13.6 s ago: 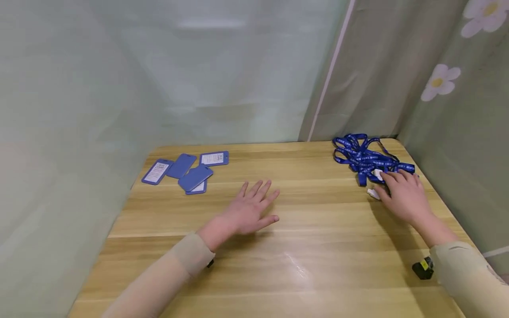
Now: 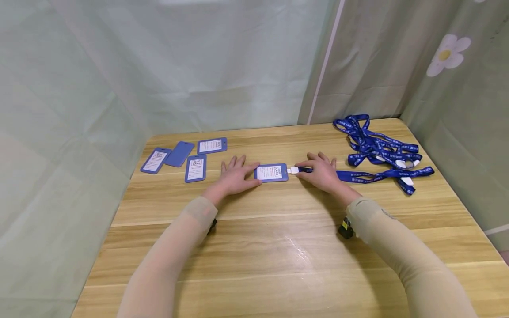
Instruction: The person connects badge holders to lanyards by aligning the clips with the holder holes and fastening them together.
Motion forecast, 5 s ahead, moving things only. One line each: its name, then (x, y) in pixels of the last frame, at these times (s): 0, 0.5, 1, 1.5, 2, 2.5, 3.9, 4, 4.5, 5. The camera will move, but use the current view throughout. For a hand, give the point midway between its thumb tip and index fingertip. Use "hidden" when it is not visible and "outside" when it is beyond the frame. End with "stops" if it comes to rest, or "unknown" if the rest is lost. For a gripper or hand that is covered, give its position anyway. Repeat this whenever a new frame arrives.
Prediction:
blue badge holder: hidden hidden (272, 173) (271, 173) (272, 173) hidden (268, 173) (266, 173) (260, 172) (255, 171)
blue lanyard with white clip: (360, 178) (359, 177) (359, 176) (359, 176) (359, 176) (359, 176) (356, 172) (355, 172) (352, 170) (332, 168)
right hand: (289, 169) (288, 169) (289, 169) (289, 170) (289, 170) (289, 170) (289, 171) (290, 171) (302, 169) (319, 169)

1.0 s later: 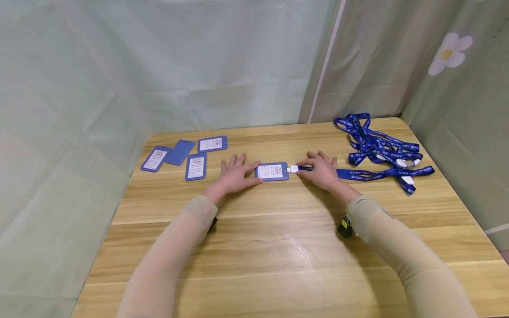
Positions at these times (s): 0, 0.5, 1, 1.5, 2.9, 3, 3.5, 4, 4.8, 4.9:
blue badge holder: (272, 171) (272, 172) (272, 171) hidden (268, 172) (266, 172) (260, 171) (255, 169) (257, 167) (258, 166)
blue lanyard with white clip: (360, 175) (360, 175) (359, 175) (360, 175) (356, 171) (356, 171) (353, 169) (332, 167) (327, 172) (324, 173)
right hand: (289, 168) (289, 169) (289, 169) (289, 169) (290, 170) (291, 170) (302, 168) (319, 168) (318, 173) (313, 174)

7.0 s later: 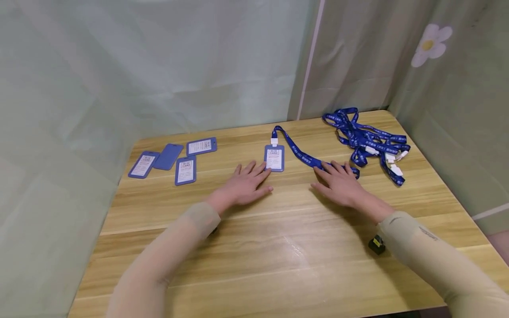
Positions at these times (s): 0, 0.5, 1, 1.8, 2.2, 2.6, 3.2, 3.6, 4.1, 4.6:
blue badge holder: (274, 158) (287, 150) (290, 146) (294, 140) stops
blue lanyard with white clip: (309, 160) (311, 151) (314, 145) (315, 141) (316, 142) (316, 146) (319, 149) stops
left hand: (263, 178) (278, 165) unknown
right hand: (305, 175) (304, 162) (306, 154) (305, 152) (307, 153) (311, 151) (342, 147) (378, 148) (396, 153) (395, 154)

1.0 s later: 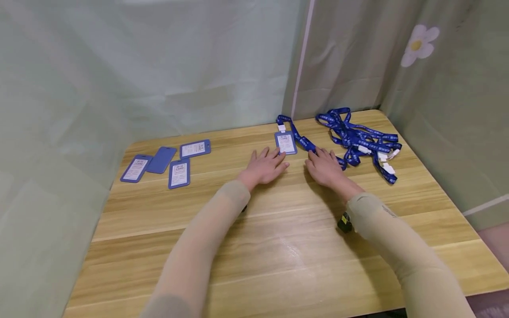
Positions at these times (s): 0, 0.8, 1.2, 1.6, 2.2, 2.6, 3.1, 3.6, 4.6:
blue lanyard with white clip: hidden hidden hidden hidden hidden hidden (381, 146) (381, 145) (388, 134)
right hand: (299, 154) (299, 152) (300, 153) (304, 151) (336, 147) (370, 147) (388, 152) (387, 152) (398, 120)

